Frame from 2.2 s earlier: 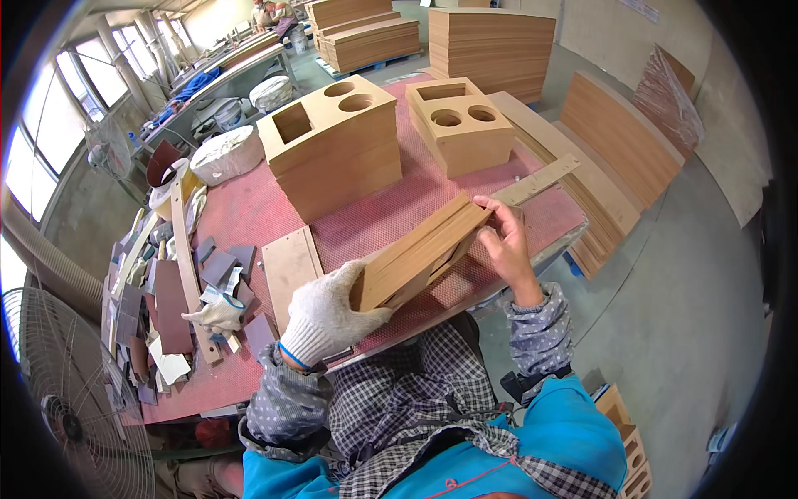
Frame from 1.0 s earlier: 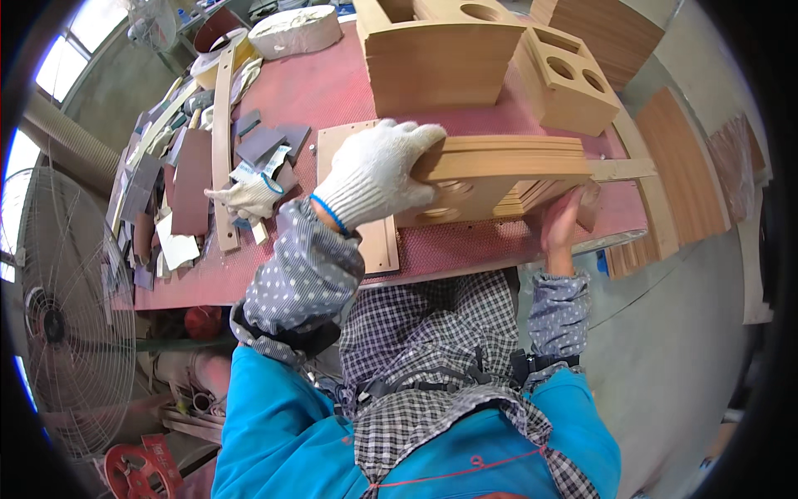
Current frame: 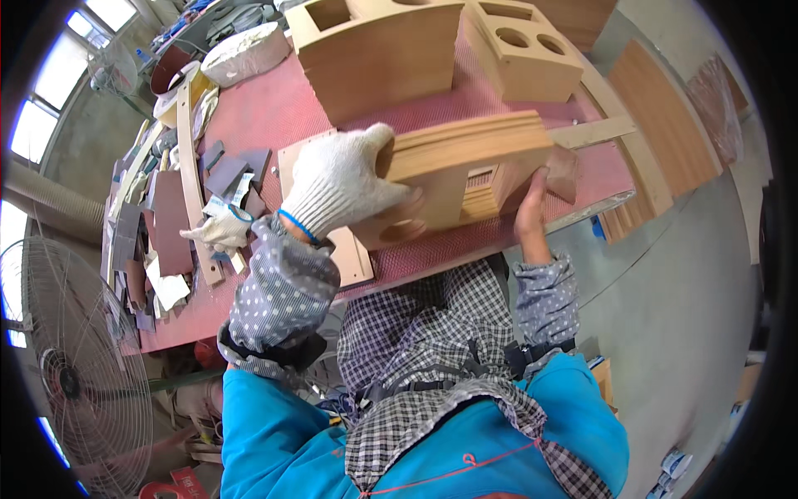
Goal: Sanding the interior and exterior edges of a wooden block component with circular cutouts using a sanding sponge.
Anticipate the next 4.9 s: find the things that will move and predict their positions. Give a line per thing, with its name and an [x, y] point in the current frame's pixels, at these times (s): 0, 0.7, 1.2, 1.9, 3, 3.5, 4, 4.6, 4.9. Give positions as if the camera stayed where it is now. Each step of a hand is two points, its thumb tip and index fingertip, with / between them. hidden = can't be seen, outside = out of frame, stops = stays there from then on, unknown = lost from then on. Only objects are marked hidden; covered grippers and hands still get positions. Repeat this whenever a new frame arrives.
bundle of wooden panels with cutouts: [451, 165] [438, 156] [442, 157] [453, 156] stops
left hand: [410, 189]/[377, 159] [390, 173]/[374, 149] [403, 175]/[375, 134] [396, 179]/[378, 146] [406, 175]/[380, 142] [408, 175]/[381, 143] [407, 176]/[381, 143] [412, 175]/[383, 142] [414, 176]/[384, 143]
right hand: [545, 167]/[530, 152] [540, 162]/[519, 146] [544, 163]/[518, 146] [492, 216]/[485, 175] [491, 213]/[485, 179] [489, 220]/[481, 184] [478, 213]/[469, 183] [467, 236]/[460, 209] [430, 244]/[422, 204]

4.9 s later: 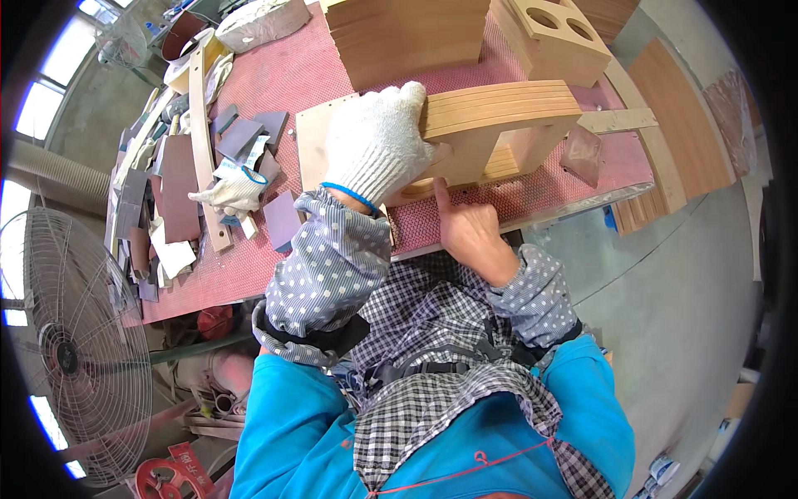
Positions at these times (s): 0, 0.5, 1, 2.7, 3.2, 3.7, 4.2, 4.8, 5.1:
single wooden panel with cutouts: [556, 16] [556, 16] [556, 16] [551, 12] [554, 13] [683, 70] [604, 215] [489, 176] [487, 171]
left hand: [441, 147]/[410, 111] [439, 148]/[408, 108] [436, 144]/[410, 108] [417, 151]/[406, 113] [427, 153]/[401, 117] [425, 151]/[400, 114] [434, 150]/[413, 97] [448, 168]/[419, 96] [435, 176]/[424, 100]
right hand: [449, 220]/[442, 178] [423, 217]/[422, 177] [398, 214]/[393, 198] [583, 56]/[577, 49] [573, 58]/[583, 51] [661, 122]/[659, 118] [469, 250]/[496, 244] [375, 223]/[398, 205] [387, 223]/[403, 205]

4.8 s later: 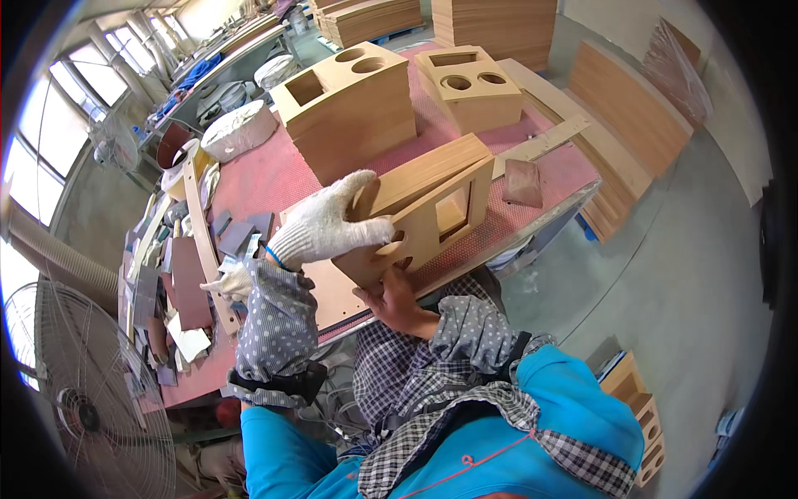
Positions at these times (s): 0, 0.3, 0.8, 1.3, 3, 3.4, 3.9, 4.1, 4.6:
bundle of wooden panels with cutouts: [418, 185] [420, 193] [427, 197] [420, 192] [400, 200] [406, 197] [407, 197] [405, 194] [414, 191]
left hand: [389, 229]/[363, 180] [387, 239]/[366, 183] [389, 231]/[368, 183] [385, 226]/[359, 182] [384, 263]/[348, 221] [386, 265]/[349, 223] [382, 265]/[344, 223] [380, 262]/[340, 224] [362, 274]/[313, 246]
right hand: [357, 292]/[374, 274] [368, 290]/[378, 272] [466, 233]/[496, 189] [461, 231]/[481, 197] [467, 190]/[471, 182] [464, 189]/[468, 180] [455, 194]/[464, 178] [454, 192]/[467, 172] [464, 190]/[481, 173]

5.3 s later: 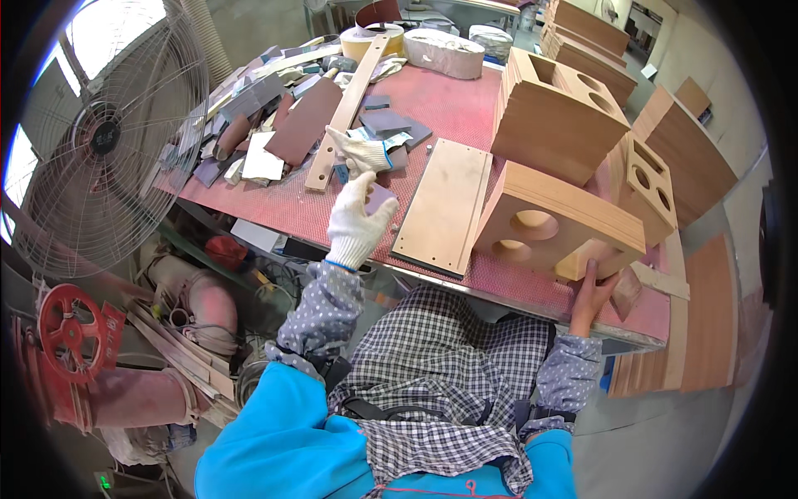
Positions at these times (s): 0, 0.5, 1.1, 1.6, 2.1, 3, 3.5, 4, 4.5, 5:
white work glove with blue cuff: [362, 150] [356, 147] [463, 319] [475, 345] [474, 344] [475, 345] [474, 348] [478, 334] [474, 339] [476, 340]
left hand: [396, 204]/[372, 176] [384, 160]/[368, 152] [450, 321]/[456, 319] [486, 342]/[478, 342] [475, 340]/[483, 338] [479, 342]/[482, 336] stops
right hand: [591, 260]/[611, 258] [590, 266]/[615, 262] [587, 292]/[607, 284] [530, 328]/[540, 317] [472, 345]/[478, 333] [476, 345]/[479, 331] [473, 351]/[479, 330] [464, 395]/[455, 379] [479, 406]/[458, 376] [480, 404]/[459, 378]

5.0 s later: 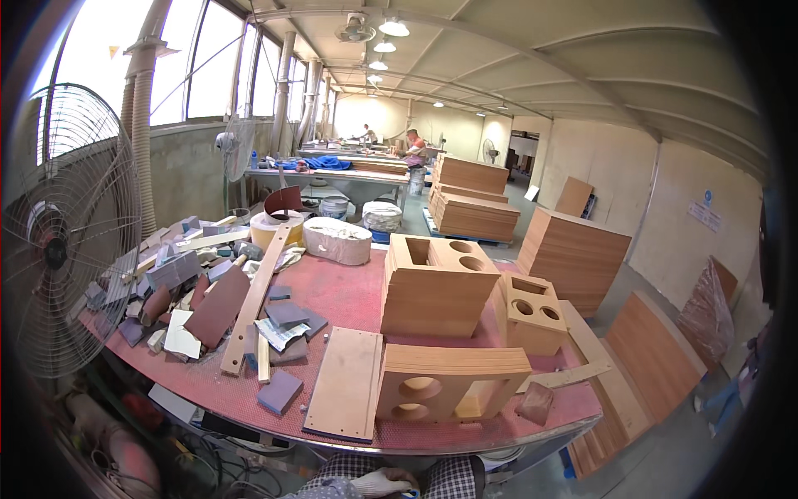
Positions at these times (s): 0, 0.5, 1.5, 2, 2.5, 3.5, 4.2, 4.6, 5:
white work glove with blue cuff: [404, 487] [403, 486] [406, 489] [400, 480] [408, 488] [424, 473] [467, 471] [486, 453] [484, 469]
left hand: [413, 487]/[415, 486] [410, 488]/[415, 488] [413, 488]/[417, 490] [410, 488]/[411, 487] [407, 489]/[411, 485] [423, 484]/[415, 476] [461, 498]/[468, 486] [483, 488]/[484, 475] outside/[480, 490]
right hand: outside outside outside outside [403, 497]/[413, 488] outside/[423, 496] [482, 476]/[473, 474] [496, 455]/[491, 441] [469, 460]/[466, 447]

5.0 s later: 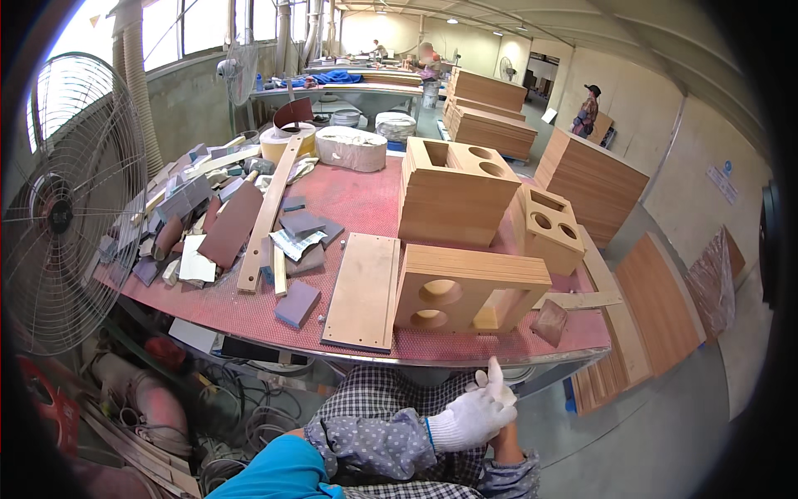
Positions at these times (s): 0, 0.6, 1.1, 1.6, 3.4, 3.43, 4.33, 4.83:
white work glove with blue cuff: [496, 387] [497, 368] [471, 374] hidden hidden hidden hidden hidden
left hand: [483, 419]/[492, 409] [499, 410]/[495, 396] [496, 416]/[504, 404] [456, 421]/[456, 410] [477, 424]/[467, 412] [477, 428]/[468, 416] [457, 409]/[450, 397] [466, 439]/[467, 426]
right hand: [482, 376]/[479, 361] [513, 350]/[487, 341] [483, 393]/[481, 350] [446, 403]/[456, 388] [426, 401]/[427, 384] [426, 399]/[426, 383] [415, 411]/[428, 386] [407, 409]/[419, 381]

